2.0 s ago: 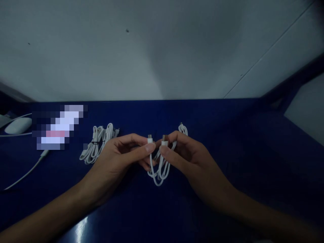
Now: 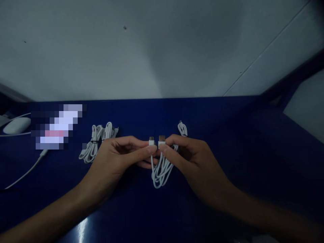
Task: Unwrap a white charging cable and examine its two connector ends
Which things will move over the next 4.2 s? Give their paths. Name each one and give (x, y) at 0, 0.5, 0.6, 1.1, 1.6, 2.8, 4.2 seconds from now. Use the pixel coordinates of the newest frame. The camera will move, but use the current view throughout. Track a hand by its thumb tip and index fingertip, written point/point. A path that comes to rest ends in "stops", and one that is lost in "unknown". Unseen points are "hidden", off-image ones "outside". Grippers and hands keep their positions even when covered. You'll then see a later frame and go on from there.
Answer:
right hand: (159, 146)/(159, 163) (159, 146)/(159, 164) (160, 146)/(159, 164) (160, 146)/(161, 164) (160, 147)/(165, 166) (159, 147)/(163, 165) (159, 147)/(160, 166)

